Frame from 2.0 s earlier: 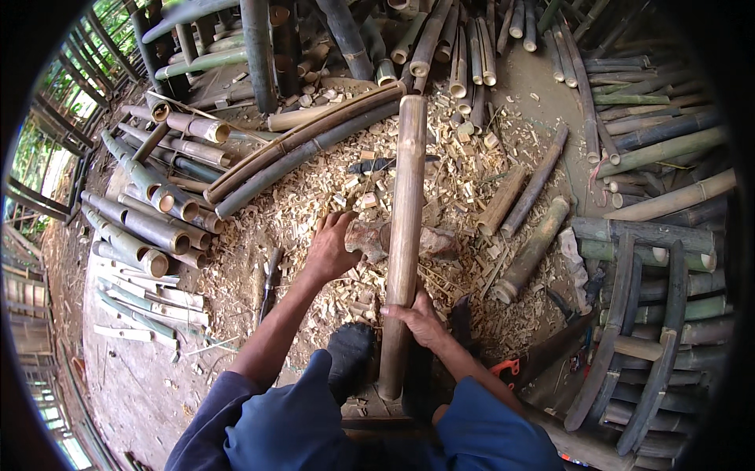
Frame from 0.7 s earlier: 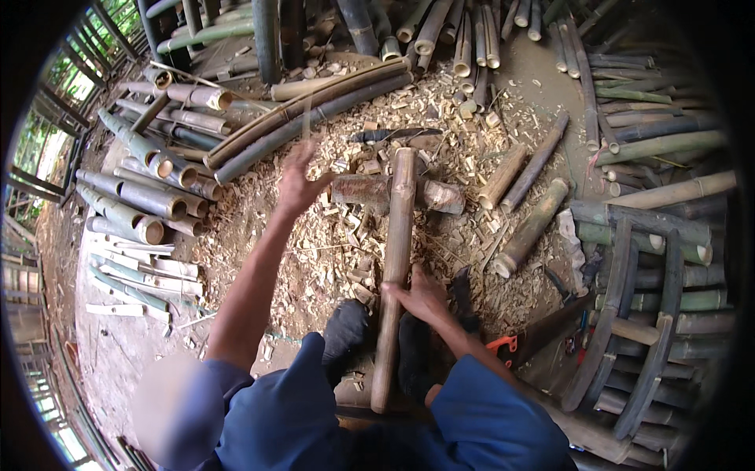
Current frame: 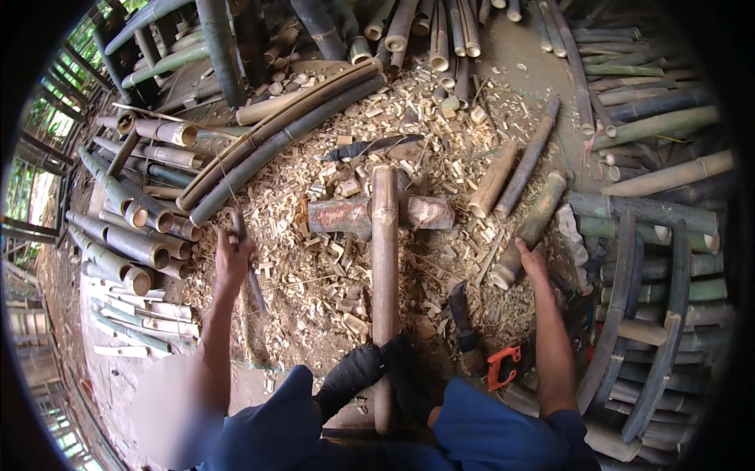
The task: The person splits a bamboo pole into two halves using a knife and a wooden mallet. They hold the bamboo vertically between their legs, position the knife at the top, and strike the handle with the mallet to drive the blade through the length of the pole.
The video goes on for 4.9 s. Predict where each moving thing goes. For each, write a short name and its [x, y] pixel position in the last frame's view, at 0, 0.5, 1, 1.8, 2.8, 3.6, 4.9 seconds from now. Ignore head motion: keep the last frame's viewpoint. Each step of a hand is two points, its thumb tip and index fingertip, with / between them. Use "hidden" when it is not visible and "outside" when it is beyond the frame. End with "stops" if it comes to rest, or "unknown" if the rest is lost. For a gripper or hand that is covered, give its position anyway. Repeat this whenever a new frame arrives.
metal chisel knife: [247, 259] [358, 151] [321, 140] [402, 141] [405, 161] [396, 149] [389, 148]
thick green bamboo mallet: [531, 230] [537, 228] [542, 232] [556, 232] [555, 178] [502, 115] [548, 30]
left hand: [250, 239]/[241, 235] [344, 114]/[355, 125] [343, 108]/[339, 119] [449, 136]/[440, 149] [450, 158]/[435, 163] [427, 129]/[418, 154] [420, 131]/[426, 136]
right hand: [517, 239]/[542, 240] [512, 240]/[545, 240] [532, 235]/[538, 237] [552, 244]/[543, 230] [550, 230]/[559, 191] [526, 163]/[525, 87] [538, 90]/[545, 29]

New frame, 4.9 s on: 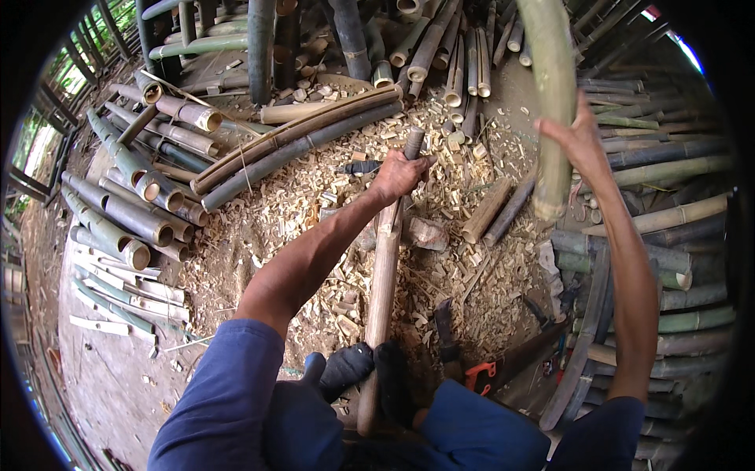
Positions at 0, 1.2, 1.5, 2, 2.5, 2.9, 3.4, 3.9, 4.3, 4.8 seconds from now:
metal chisel knife: [405, 172] [405, 171] [408, 174] [401, 177] [426, 154] [450, 198] [448, 197] [446, 197] [446, 198] [438, 180]
thick green bamboo mallet: [557, 94] [491, 138] [568, 103] [515, 182] [531, 300] [524, 303] [523, 302] [520, 302] [537, 293] [537, 180]
left hand: [430, 161]/[434, 166] [433, 159]/[422, 177] [434, 161]/[428, 175] [417, 162]/[409, 174] [464, 147]/[450, 151] [492, 202]/[474, 202] [487, 206]/[468, 202] [484, 205]/[465, 193] [480, 206]/[468, 207] [458, 181]/[457, 186]
right hand: [538, 142]/[554, 90] [523, 173]/[520, 116] [545, 119]/[566, 69] [507, 235]/[539, 193] [518, 315]/[525, 303] [508, 323]/[513, 310] [509, 321]/[513, 314] [505, 323]/[508, 311] [528, 311]/[537, 299] [531, 214]/[553, 183]

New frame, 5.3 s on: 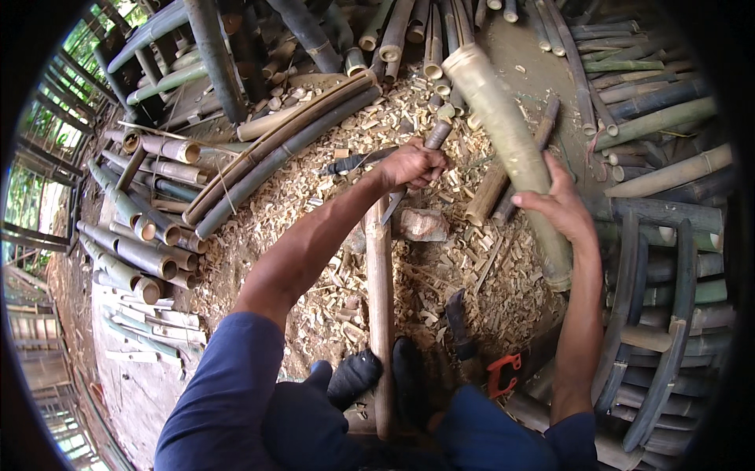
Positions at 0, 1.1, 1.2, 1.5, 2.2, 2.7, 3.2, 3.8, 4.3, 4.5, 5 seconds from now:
metal chisel knife: [416, 168] [412, 168] [412, 168] [434, 181] [313, 191] [411, 219] [418, 221] [442, 219] [307, 202] [312, 205] [321, 204]
thick green bamboo mallet: [521, 159] [561, 131] [574, 130] [584, 167] [556, 209] [521, 212] [590, 175] [577, 182] [573, 219] [568, 225] [551, 225]
left hand: [444, 163]/[446, 166] [444, 160]/[443, 166] [444, 158]/[442, 164] [447, 176]/[442, 180] [293, 146]/[312, 148] [443, 205]/[450, 207] [446, 225]/[447, 230] [467, 215]/[459, 223] [288, 155]/[301, 162] [286, 168]/[298, 175] [302, 165]/[309, 177]
right hand: [514, 196]/[536, 146] [549, 177]/[566, 144] [554, 168]/[570, 141] [570, 186]/[570, 175] [539, 243]/[550, 213] [504, 252]/[517, 213] [553, 222]/[569, 179] [551, 250]/[577, 195] [551, 272]/[577, 224] [543, 278]/[571, 229] [528, 282]/[557, 230]

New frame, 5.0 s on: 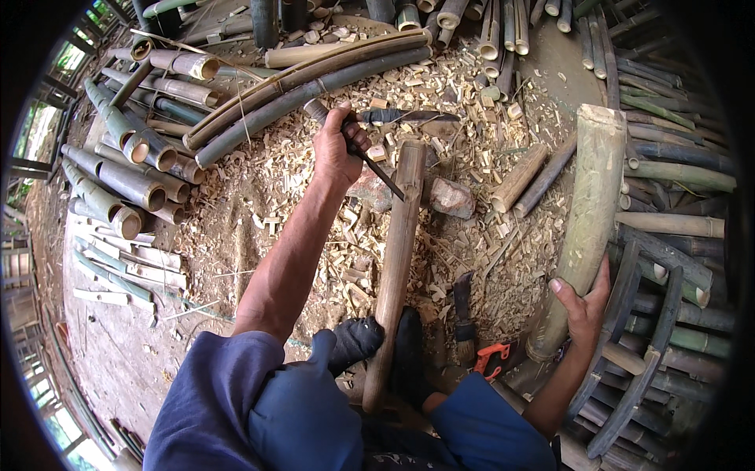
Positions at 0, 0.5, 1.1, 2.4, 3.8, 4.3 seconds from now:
metal chisel knife: [356, 150] [407, 140] [436, 144] [364, 154] [477, 130] [477, 143]
thick green bamboo mallet: [587, 235] [625, 73] [541, 78] [555, 71] [550, 273] [570, 188]
left hand: [346, 103]/[350, 117] [435, 114]/[434, 120] [474, 126]/[463, 140] [363, 115]/[358, 128] [516, 127]/[496, 139] [512, 150]/[507, 157]
right hand: [558, 282]/[589, 240] [582, 127]/[617, 67] [552, 127]/[572, 49] [537, 112]/[560, 37] [534, 294]/[549, 268] [551, 220]/[579, 175]

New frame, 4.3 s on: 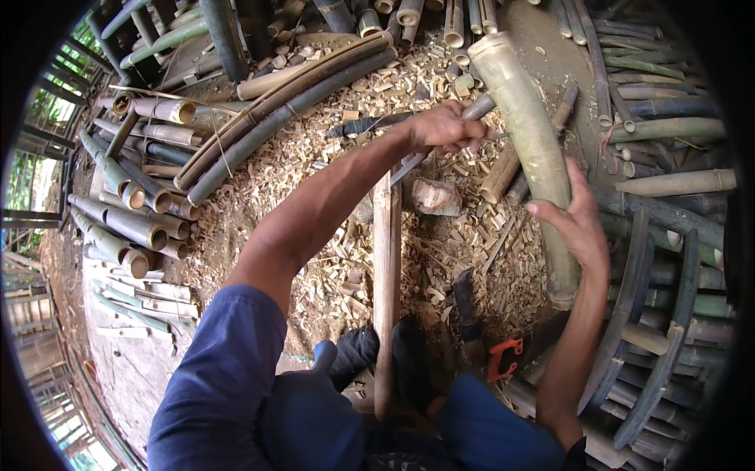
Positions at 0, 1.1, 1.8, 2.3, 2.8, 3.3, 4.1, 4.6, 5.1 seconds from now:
long brown bamboo pole: [386, 280] [386, 280] [387, 284] [387, 280] [371, 274] [385, 290] [385, 288] [380, 294] [385, 229]
metal chisel knife: [441, 138] [471, 158] [266, 256] [262, 252] stops
thick green bamboo mallet: [543, 165] [532, 269] [529, 259] stops
thin bamboo strip: hidden hidden hidden hidden hidden hidden [394, 275] [396, 272] [397, 202]
left hand: [485, 137]/[481, 145] [493, 159]/[483, 154] [279, 223]/[272, 227] [282, 223]/[274, 226] [275, 223]/[267, 226] [343, 227]/[329, 212] [391, 241]/[387, 238] [393, 273]/[390, 265] [383, 165]/[374, 161]
right hand: [535, 204]/[560, 149] [521, 268]/[551, 255] [390, 151]/[408, 164] [388, 154]/[398, 160] [387, 155]/[397, 160] [387, 151]/[401, 161] [388, 270]/[392, 260] [391, 289]/[393, 279] [390, 170]/[390, 172]

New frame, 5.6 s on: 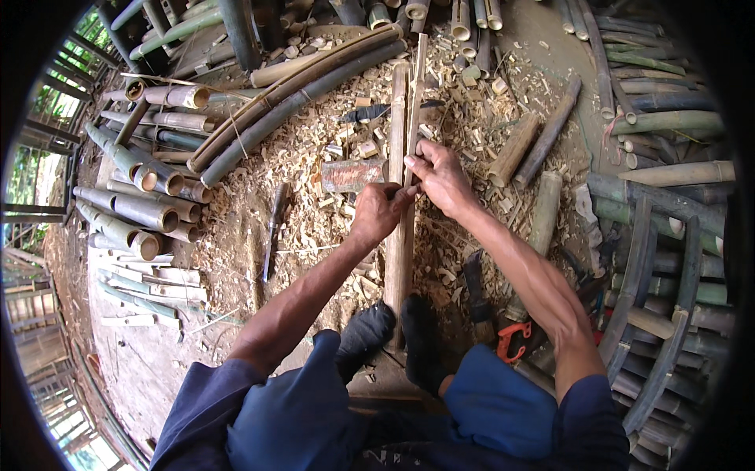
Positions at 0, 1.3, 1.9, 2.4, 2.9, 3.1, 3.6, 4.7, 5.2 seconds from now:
long brown bamboo pole: [399, 206] [395, 214] [395, 214] [395, 214] [395, 214] [395, 214] [394, 205] [395, 261] [395, 261]
metal chisel knife: [274, 228] [274, 228] [274, 228] [274, 228] [274, 228] [274, 228] [274, 228] [271, 227] [263, 178]
thin bamboo strip: [410, 171] [412, 166] [417, 177] [590, 139] [273, 95] [123, 105] [115, 130] hidden hidden
left hand: [416, 192]/[405, 202] [413, 210]/[406, 219] [422, 221]/[417, 233] [442, 307]/[448, 257] [364, 192]/[372, 185] [154, 113]/[171, 117] [398, 227]/[380, 220] [272, 216]/[256, 212] [258, 152]/[256, 150]
right hand: [406, 158]/[407, 160] [396, 259]/[400, 254] [402, 285]/[401, 280] [514, 208]/[494, 216] [505, 219]/[498, 205] [484, 253]/[483, 243] [473, 271]/[481, 266] [526, 265]/[547, 255] [522, 257]/[537, 251]

